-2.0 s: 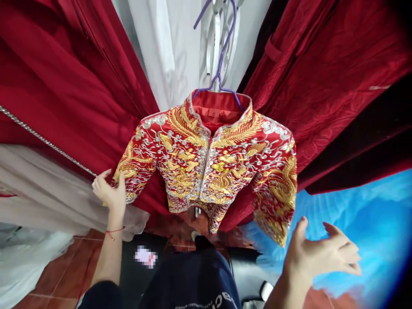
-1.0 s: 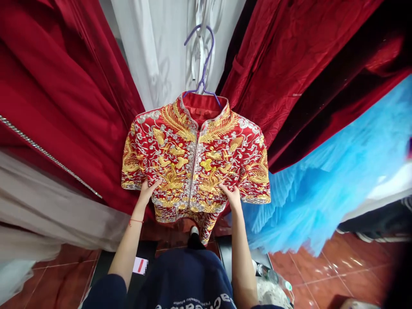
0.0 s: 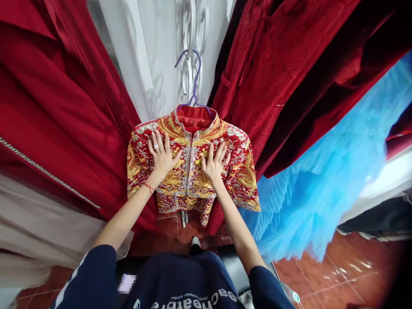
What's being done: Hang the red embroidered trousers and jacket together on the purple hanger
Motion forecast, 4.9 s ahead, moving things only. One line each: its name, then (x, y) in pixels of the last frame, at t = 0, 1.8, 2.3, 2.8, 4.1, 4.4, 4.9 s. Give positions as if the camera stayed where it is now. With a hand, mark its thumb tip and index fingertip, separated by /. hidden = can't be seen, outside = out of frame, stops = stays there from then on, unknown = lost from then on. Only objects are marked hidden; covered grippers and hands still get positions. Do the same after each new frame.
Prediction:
red and gold embroidered jacket: (191, 159) (192, 165) (188, 161) (202, 153) (193, 164) (193, 163) (204, 159)
left hand: (183, 154)/(165, 136) (141, 154)/(133, 154) (171, 152)/(165, 134) (194, 140)/(193, 141) (182, 168)/(171, 155) (181, 172)/(173, 158) (145, 182)/(142, 166)
right hand: (203, 157)/(211, 145) (255, 170)/(255, 173) (198, 151)/(196, 156) (192, 146)/(188, 153) (184, 203)/(183, 209) (186, 207)/(183, 212) (203, 214)/(202, 218)

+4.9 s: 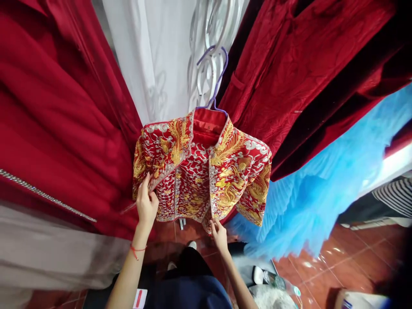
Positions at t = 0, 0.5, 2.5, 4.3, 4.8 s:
red and gold embroidered jacket: (212, 163) (209, 164) (241, 173) outside outside
left hand: (150, 190)/(148, 172) (194, 176)/(166, 153) unknown
right hand: (210, 219)/(208, 223) (220, 193)/(220, 193) (271, 131)/(265, 134) outside outside

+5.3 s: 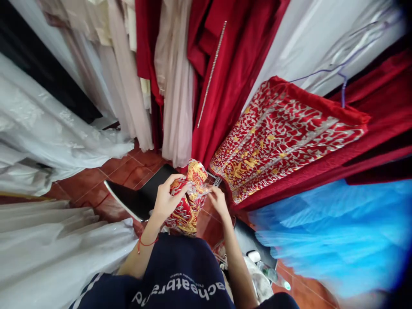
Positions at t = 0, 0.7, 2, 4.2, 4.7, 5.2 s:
red and gold embroidered jacket: (187, 202) (182, 186) (139, 209) (129, 200) (129, 200) hidden
left hand: (188, 185)/(185, 180) (142, 226)/(151, 212) (121, 223)/(129, 220) (205, 186)/(203, 188) (252, 140)/(252, 141) (274, 104)/(272, 108)
right hand: (206, 193)/(204, 192) (165, 156)/(171, 156) (110, 205)/(115, 185) (201, 190)/(201, 189) (263, 136)/(258, 138) (279, 100)/(277, 104)

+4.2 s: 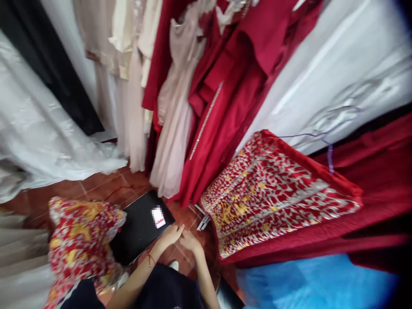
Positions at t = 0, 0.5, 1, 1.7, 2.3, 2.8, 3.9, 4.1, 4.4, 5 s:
red embroidered trousers: (267, 193) (267, 193) (276, 197) (274, 190) (293, 200) (294, 197) (292, 201) (291, 198) (290, 196) (285, 190)
left hand: (186, 228)/(183, 229) (242, 183)/(243, 184) (266, 151)/(263, 155) (239, 132)/(241, 139) (271, 143)/(280, 138) (270, 146)/(264, 148) (272, 144)/(278, 142) (269, 143)/(275, 144) (272, 145)/(275, 145) (277, 144)/(281, 145)
right hand: (179, 233)/(180, 230) (253, 182)/(249, 182) (270, 149)/(268, 152) (305, 159)/(300, 162) (276, 144)/(277, 140) (266, 149)/(269, 156) (274, 152)/(271, 151) (273, 149)/(270, 153) (271, 150)/(270, 153) (272, 149)/(271, 149)

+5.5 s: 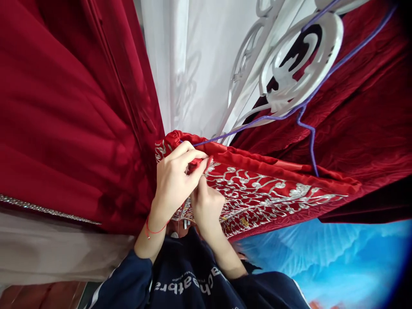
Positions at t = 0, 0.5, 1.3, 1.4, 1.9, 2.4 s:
red embroidered trousers: (245, 191) (258, 189) (236, 195) (236, 197) (256, 237) (236, 260)
left hand: (207, 157)/(208, 161) (205, 155)/(192, 131) (161, 129)/(164, 135) (171, 140)/(172, 145) (212, 200)/(207, 200) (202, 243)/(188, 229)
right hand: (194, 182)/(194, 178) (217, 191)/(215, 198) (327, 199)/(335, 192) (329, 206)/(338, 202) unknown

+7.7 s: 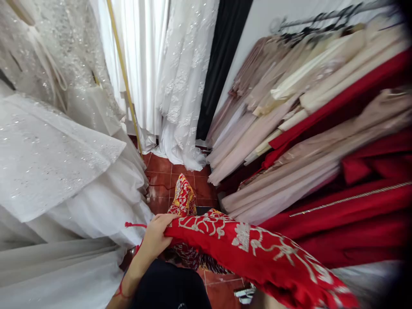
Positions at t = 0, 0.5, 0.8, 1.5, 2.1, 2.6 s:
red embroidered trousers: (241, 245) outside outside outside outside outside
left hand: (168, 232)/(182, 213) (268, 279)/(269, 271) outside outside outside (351, 268)/(354, 270)

